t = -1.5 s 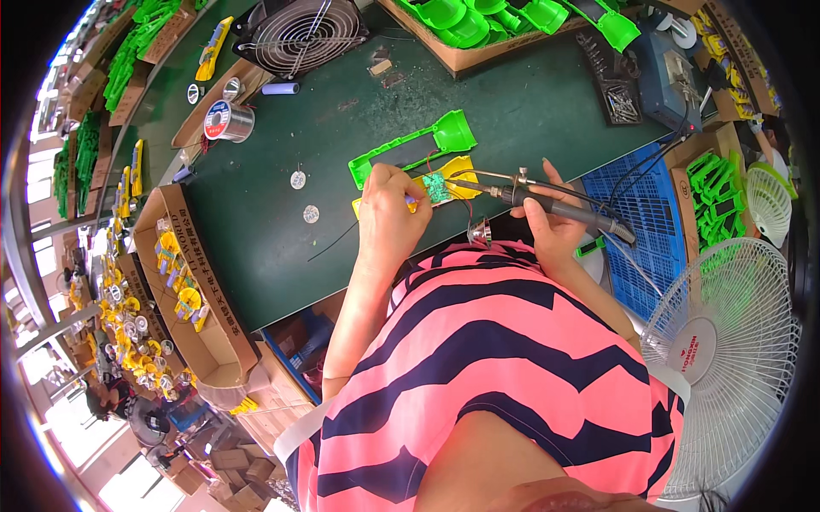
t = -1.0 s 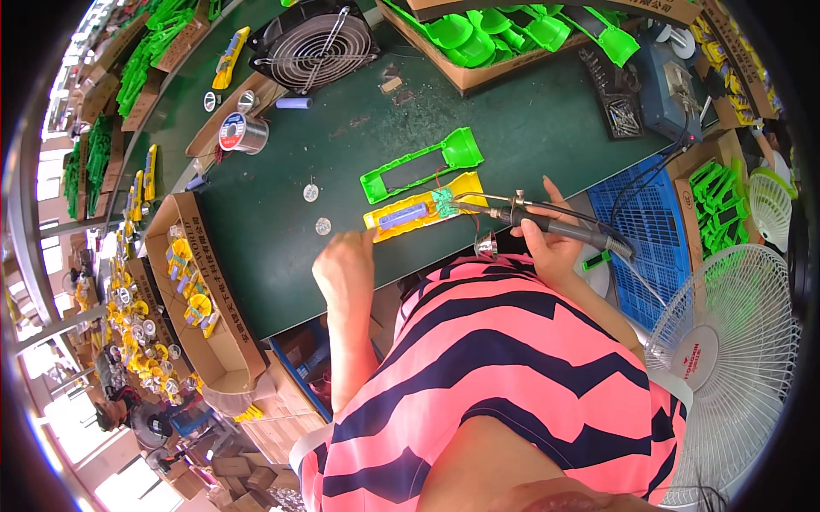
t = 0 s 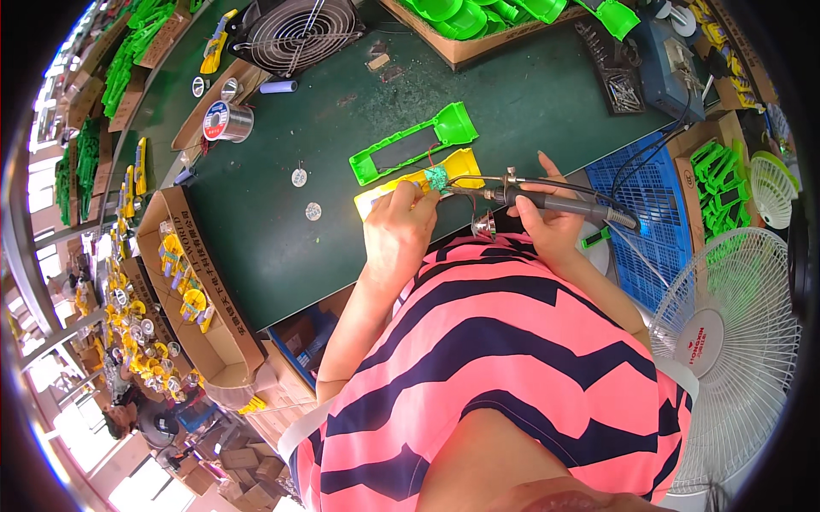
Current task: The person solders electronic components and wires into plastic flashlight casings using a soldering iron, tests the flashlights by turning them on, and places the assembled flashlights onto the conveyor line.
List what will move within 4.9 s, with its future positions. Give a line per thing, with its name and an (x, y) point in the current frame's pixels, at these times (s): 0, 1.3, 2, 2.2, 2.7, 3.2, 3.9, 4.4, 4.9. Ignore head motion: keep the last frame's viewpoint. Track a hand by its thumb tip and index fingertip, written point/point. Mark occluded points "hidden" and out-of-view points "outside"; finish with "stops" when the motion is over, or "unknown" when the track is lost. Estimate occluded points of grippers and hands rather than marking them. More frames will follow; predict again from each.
soldering iron: (551, 202) (598, 146) (593, 136) (605, 136) (583, 127) (699, 57) (736, 74) (518, 171) (525, 193)
green flashlight casing half: (414, 143) (407, 167) (171, 58) (180, 61) (205, 49) stops
yellow flashlight casing with electronics: (423, 183) (423, 187) (186, 50) (203, 61) (220, 46) stops
green flashlight casing half: hidden hidden hidden hidden hidden hidden (643, 6) (455, 145) (448, 178)
yellow flashlight casing with electronics: hidden hidden hidden hidden (178, 250) (136, 218) (408, 220) (420, 221) (420, 221)
left hand: (428, 208)/(436, 197) (378, 213)/(361, 201) (197, 66)/(173, 85) (217, 61)/(207, 78) (178, 262)/(167, 246) (144, 231)/(119, 213) (373, 207)/(362, 196) (427, 202)/(429, 198) (392, 177)/(396, 169)
right hand: (516, 202)/(522, 189) (577, 136)/(583, 123) (577, 135)/(584, 119) (589, 134)/(595, 120) (568, 126)/(569, 110) (673, 20)/(680, 7) (688, 59)/(688, 23) (504, 165)/(494, 147) (503, 207)/(499, 169)

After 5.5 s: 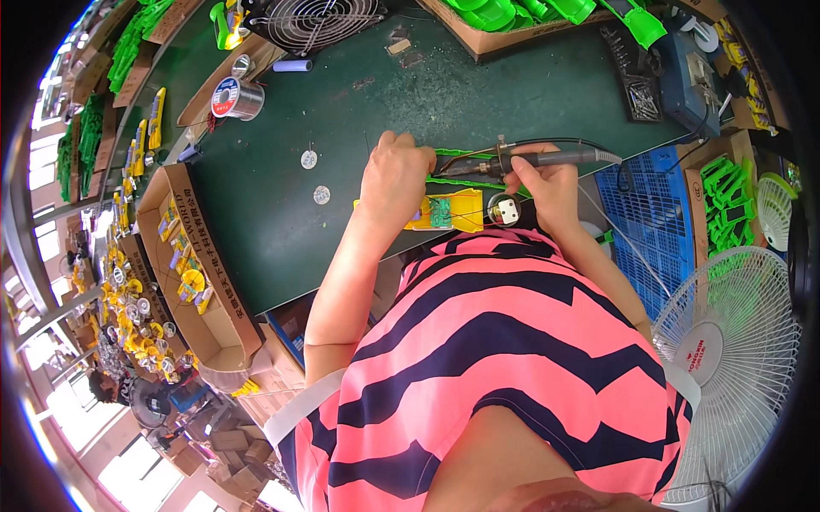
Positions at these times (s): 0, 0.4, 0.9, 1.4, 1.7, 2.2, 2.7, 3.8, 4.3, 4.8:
soldering iron: (538, 160) (535, 158) (572, 192) (567, 187) (568, 188) (558, 173) (569, 167) (542, 199) (497, 192) (500, 185)
green flashlight casing half: (461, 168) (461, 169) (476, 171) (478, 172) (480, 171) (466, 165) (442, 172) (448, 167) (449, 167) (434, 154)
yellow flashlight casing with electronics: (433, 212) (433, 212) (433, 212) (433, 212) (433, 212) (420, 210) (447, 208) (447, 208) (450, 206) (440, 198)
left hand: (421, 171)/(426, 167) (420, 169)/(426, 168) (420, 169)/(422, 170) (415, 171)/(418, 168) (430, 167)/(434, 156) (460, 200)/(469, 187) (444, 172)/(446, 172) (448, 171)/(446, 172) (444, 175)/(445, 174) (432, 196)/(432, 185)
right hand: (515, 163)/(513, 154) (508, 161)/(508, 154) (542, 189)/(553, 163) (533, 205)/(533, 164) (532, 203)/(538, 162) (524, 187)/(519, 148) (533, 174)/(531, 155) (517, 204)/(525, 173) (477, 232)/(486, 169) (479, 219)/(481, 159)

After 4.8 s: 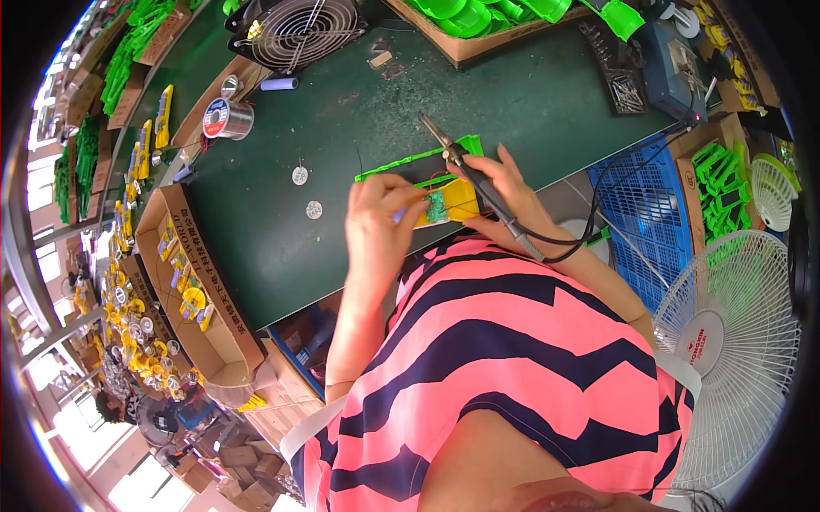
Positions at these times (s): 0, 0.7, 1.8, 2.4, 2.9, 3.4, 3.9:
soldering iron: (487, 189) (549, 215) (557, 201) (552, 207) (556, 208) (556, 208) (552, 203)
yellow flashlight casing with electronics: (429, 206) (426, 190) (428, 190) (420, 194) (422, 192) stops
left hand: (421, 205)/(420, 195) (427, 205)/(423, 201) (422, 198)/(419, 193) (359, 165)/(344, 156) (420, 217)/(426, 202) (423, 217)/(434, 203) (423, 215)/(433, 203)
right hand: (469, 225)/(466, 165) (508, 218)/(515, 202) (527, 200)/(533, 183) (518, 206)/(524, 191) stops

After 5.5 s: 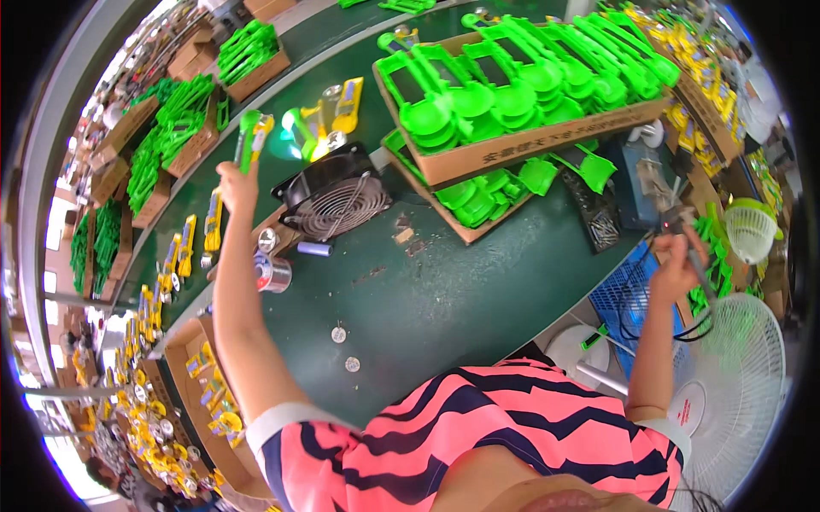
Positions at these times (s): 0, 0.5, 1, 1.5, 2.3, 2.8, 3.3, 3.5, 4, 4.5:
soldering iron: (687, 251) (705, 197) (716, 139) (541, 312) (530, 314) (532, 342) (511, 310) (509, 312) (546, 329) (526, 330)
green flashlight casing half: (245, 141) (276, 144) stops
yellow flashlight casing with electronics: (260, 141) (289, 144) stops
green flashlight casing half: hidden hidden (649, 48) (486, 292) (483, 293) (463, 337) (455, 334) (456, 335) (468, 335) (468, 333)
yellow flashlight casing with electronics: hidden hidden (206, 348) (178, 356) (447, 369) stops
left hand: (259, 167)/(234, 171) (197, 235)/(184, 241) (205, 362)/(189, 340) (182, 371)/(171, 362) (470, 338)/(464, 319) (421, 345)/(422, 341) (424, 346)/(427, 343) (424, 346)/(427, 343) (422, 347)/(422, 346) (417, 348)/(415, 344)

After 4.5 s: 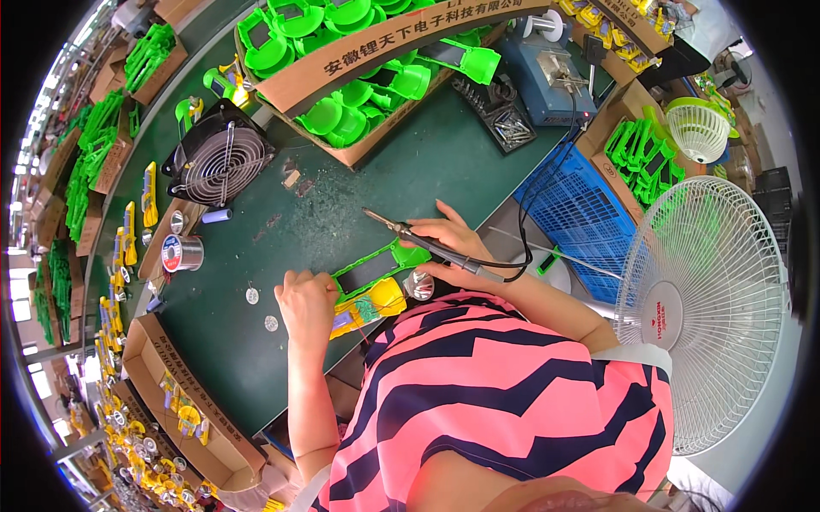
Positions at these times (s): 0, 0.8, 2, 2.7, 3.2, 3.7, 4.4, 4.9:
soldering iron: (438, 250) (435, 249) (445, 227) (435, 218) (403, 278) (402, 256) (461, 263) (464, 263)
green flashlight casing half: (377, 266) (373, 268) (358, 276) (359, 274) (359, 272) (338, 264) (339, 255) (339, 255)
yellow flashlight casing with electronics: (361, 310) (358, 310) (365, 310) (365, 310) (368, 308) (359, 291) (363, 285) (364, 283)
left hand: (331, 294)/(328, 290) (370, 309)/(374, 302) (354, 282)/(356, 280) (353, 279)/(355, 278) (355, 279)/(356, 279) (359, 320)/(363, 299) (363, 300)/(357, 298) (363, 299)/(359, 298)
right hand: (422, 270)/(417, 235) (420, 269)/(412, 237) (416, 254)/(411, 237) (409, 241)/(409, 231) (399, 305)/(388, 263) (403, 287)/(378, 237) (439, 272)/(441, 256) (438, 275)/(437, 258)

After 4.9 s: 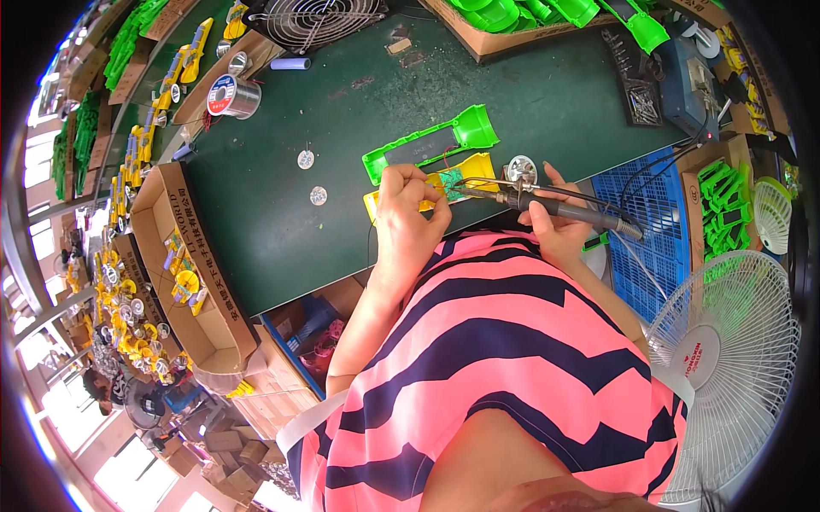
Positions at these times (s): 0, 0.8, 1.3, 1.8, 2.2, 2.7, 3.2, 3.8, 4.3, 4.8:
soldering iron: (561, 209) (571, 213) (570, 214) (571, 213) (570, 214) (570, 212) (575, 203) (601, 174) (603, 143) (603, 155)
green flashlight casing half: (429, 145) (429, 145) (429, 145) (429, 145) (429, 145) (429, 145) (429, 145) (432, 138) (424, 151) outside
yellow flashlight casing with electronics: (441, 184) (437, 184) (436, 183) (434, 183) (433, 182) (434, 181) (434, 181) (433, 186) (442, 176) outside
left hand: (438, 201)/(436, 198) (442, 201)/(428, 205) (427, 208)/(433, 193) (439, 216)/(447, 195) (438, 215)/(445, 195) (438, 214)/(446, 193) (437, 214)/(446, 195) (367, 158)/(372, 140) (407, 207)/(375, 195) outside
right hand: (530, 208)/(536, 191) (540, 208)/(547, 192) (533, 208)/(539, 196) (534, 209)/(541, 197) (529, 209)/(538, 195) (531, 207)/(540, 195) (541, 200)/(550, 176) (580, 163)/(590, 143) (591, 136)/(592, 127) (589, 145)/(597, 135)

